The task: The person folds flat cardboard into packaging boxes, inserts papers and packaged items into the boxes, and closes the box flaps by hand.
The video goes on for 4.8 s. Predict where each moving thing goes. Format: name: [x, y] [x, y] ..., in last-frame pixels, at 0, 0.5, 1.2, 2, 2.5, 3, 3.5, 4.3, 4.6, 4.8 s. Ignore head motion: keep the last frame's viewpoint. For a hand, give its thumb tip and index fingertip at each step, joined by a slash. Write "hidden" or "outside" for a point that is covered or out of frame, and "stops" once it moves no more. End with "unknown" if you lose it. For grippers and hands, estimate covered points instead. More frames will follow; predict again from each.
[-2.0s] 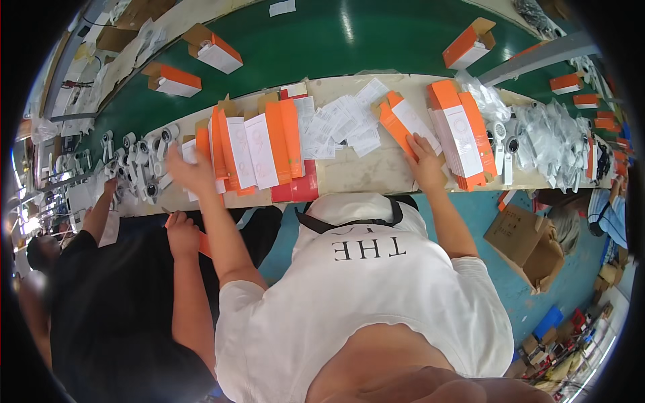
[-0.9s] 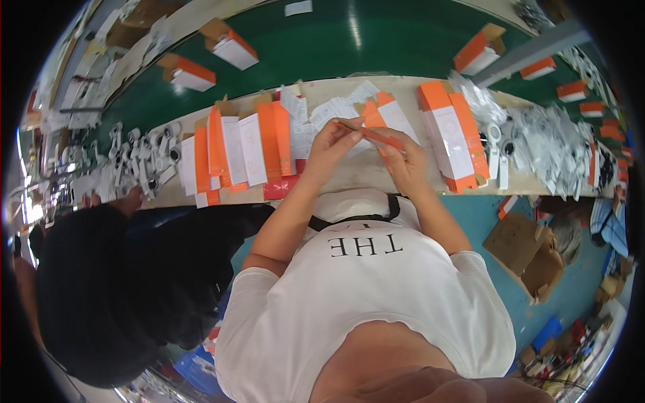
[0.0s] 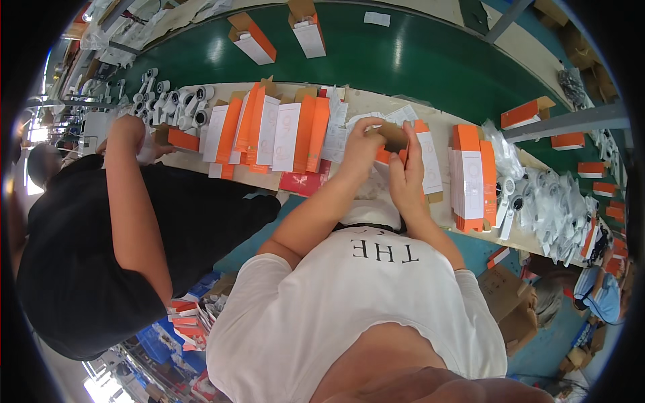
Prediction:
orange and white carton: [391, 146] [392, 154] [394, 160] [295, 158] [365, 154] [370, 139] [383, 161] [344, 237] [347, 241] [325, 248]
left hand: [383, 138]/[377, 119] [380, 152]/[384, 142] [396, 165]/[393, 141] [257, 136]/[277, 127] [316, 131]/[336, 129] [299, 109]/[316, 106] [339, 132]/[327, 100] [356, 246]/[310, 171] [362, 266]/[332, 195] [341, 282]/[302, 211]
right hand: [396, 157]/[406, 127] [415, 144]/[407, 115] [403, 154]/[394, 137] [343, 117]/[348, 116] [388, 171]/[372, 162] [401, 182]/[389, 167] unknown

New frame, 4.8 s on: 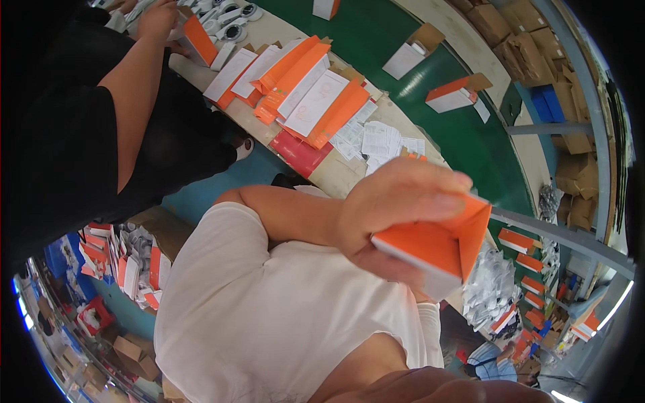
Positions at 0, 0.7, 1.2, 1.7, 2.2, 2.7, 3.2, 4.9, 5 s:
orange and white carton: [435, 247] [414, 240] [415, 240] [413, 233] [409, 216] [397, 208] [404, 257] [241, 64] [241, 64]
left hand: [413, 281]/[453, 209] [398, 253]/[426, 180] [388, 254]/[425, 200] [388, 243]/[421, 178] [398, 225]/[419, 161] [379, 195]/[415, 208] [376, 232]/[398, 226] [222, 58]/[220, 52] [225, 59]/[222, 53]

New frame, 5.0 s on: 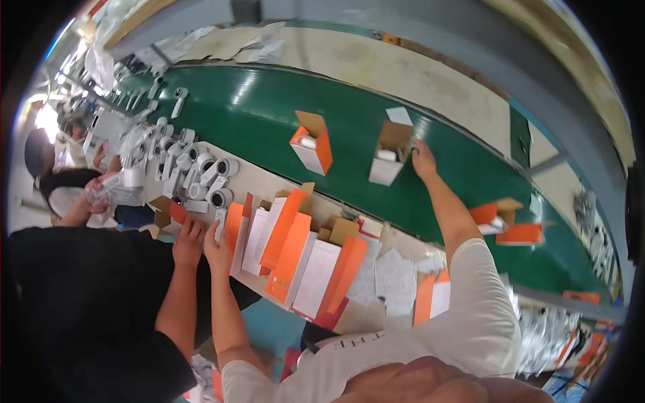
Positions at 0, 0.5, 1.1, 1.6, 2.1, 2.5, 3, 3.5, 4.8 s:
orange and white carton: [433, 298] [433, 298] [433, 298] [449, 306] [446, 328] [431, 326] [427, 327] [445, 333] [418, 348]
white paper leaflet: [399, 117] [448, 158] [436, 272] stops
left hand: [222, 231]/[217, 223] [220, 269]/[210, 258] [371, 306]/[380, 299] [403, 302]/[407, 290] [451, 313]/[444, 305] [424, 314]/[435, 298] [419, 316]/[423, 307] [435, 339]/[450, 315] [416, 338]/[427, 326]
right hand: [414, 150]/[414, 139] [452, 165]/[454, 162] [415, 320]/[436, 305] [432, 327]/[446, 309] [451, 328]/[456, 313] [428, 337]/[439, 319] [423, 340]/[449, 313] [446, 334]/[464, 307] [427, 339]/[428, 335]

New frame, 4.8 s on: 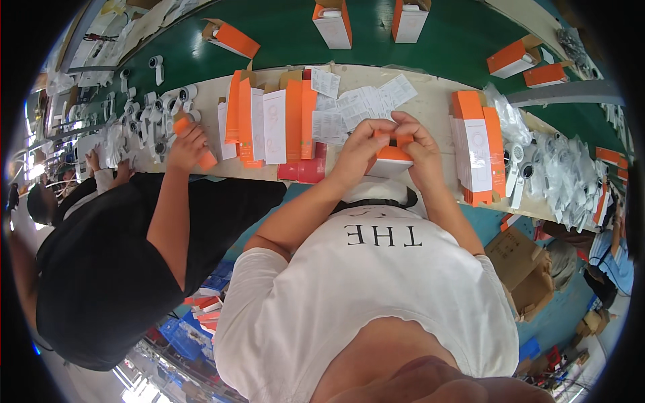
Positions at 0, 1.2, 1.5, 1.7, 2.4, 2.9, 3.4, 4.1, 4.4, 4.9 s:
orange and white carton: [393, 154] [281, 127] [272, 140] [279, 146] [371, 120] [376, 100] [191, 122] hidden hidden hidden
stack of flat orange and white cartons: [478, 148] [478, 148] [478, 148] [478, 148] [478, 148] [478, 148] [478, 148] [471, 145] [463, 142] [465, 139]
left hand: [385, 142]/[390, 126] [244, 98]/[262, 85] [255, 123]/[273, 108] [259, 125]/[276, 107] [296, 112]/[318, 106] [341, 148]/[295, 114] [203, 130]/[167, 132] [450, 123]/[441, 128] [461, 113]/[460, 123] [452, 129]/[453, 110]
right hand: [405, 146]/[399, 138] [416, 101]/[416, 91] [355, 90]/[352, 66] [326, 89]/[322, 62] [403, 120]/[394, 110] [394, 116]/[399, 100] [397, 128]/[396, 96] [486, 173]/[494, 162] [463, 178]/[483, 161] [466, 184]/[499, 158]

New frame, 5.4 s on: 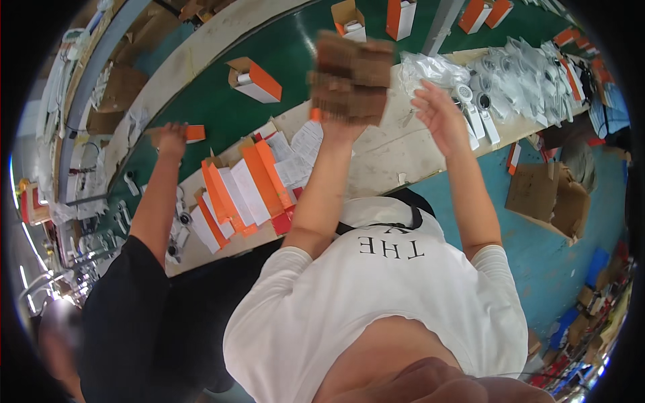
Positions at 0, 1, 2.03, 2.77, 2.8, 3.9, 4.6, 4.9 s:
stack of flat orange and white cartons: [351, 81] [344, 116] [357, 108] [381, 126] [379, 127] [414, 118] [404, 112] [403, 122]
flat orange and white carton: hidden hidden hidden hidden hidden hidden [367, 135] [353, 162]
white paper leaflet: [417, 167] [417, 167] [417, 167] [404, 150] [402, 150] hidden [291, 170] hidden
left hand: [329, 82]/[350, 71] [291, 107]/[299, 92] [342, 83]/[334, 59] [401, 99]/[406, 83] [399, 98]/[404, 81] [379, 121]/[369, 119] [367, 161]/[363, 149] [339, 194]/[334, 180]
right hand: [435, 94]/[421, 83] [547, 242]/[547, 232] [508, 302]/[510, 300] [404, 169]/[399, 152] [402, 163]/[396, 147] [453, 150]/[465, 131] [410, 189]/[396, 186] [408, 147]/[410, 123]

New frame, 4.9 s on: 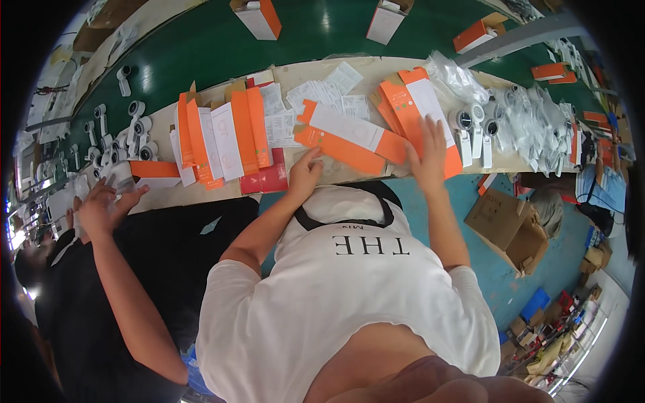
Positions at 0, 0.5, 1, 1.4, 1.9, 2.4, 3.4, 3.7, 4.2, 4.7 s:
flat orange and white carton: [350, 138] [347, 135] [328, 133] stops
orange and white carton: hidden [404, 112] [401, 115] [382, 119] [352, 110] [356, 108] [359, 134] [354, 135] [287, 141] [311, 129]
white paper leaflet: hidden hidden hidden hidden hidden hidden [335, 74] [335, 74] [326, 78] [318, 53]
left hand: [319, 164]/[319, 149] [351, 158]/[383, 132] [403, 127]/[398, 107] [370, 97]/[364, 87] [335, 102]/[342, 84] [343, 100]/[346, 79] [353, 130]/[354, 116] [354, 134]/[352, 113] [241, 133]/[227, 122] [252, 129]/[272, 122]
right hand: [411, 142]/[422, 121] [414, 138]/[426, 114] [420, 154]/[420, 132] [400, 109]/[392, 92] [352, 130]/[360, 83] [365, 91]/[372, 58] [369, 118]/[359, 111] [365, 123]/[351, 107] [321, 84]/[321, 78] [340, 60]/[335, 51]

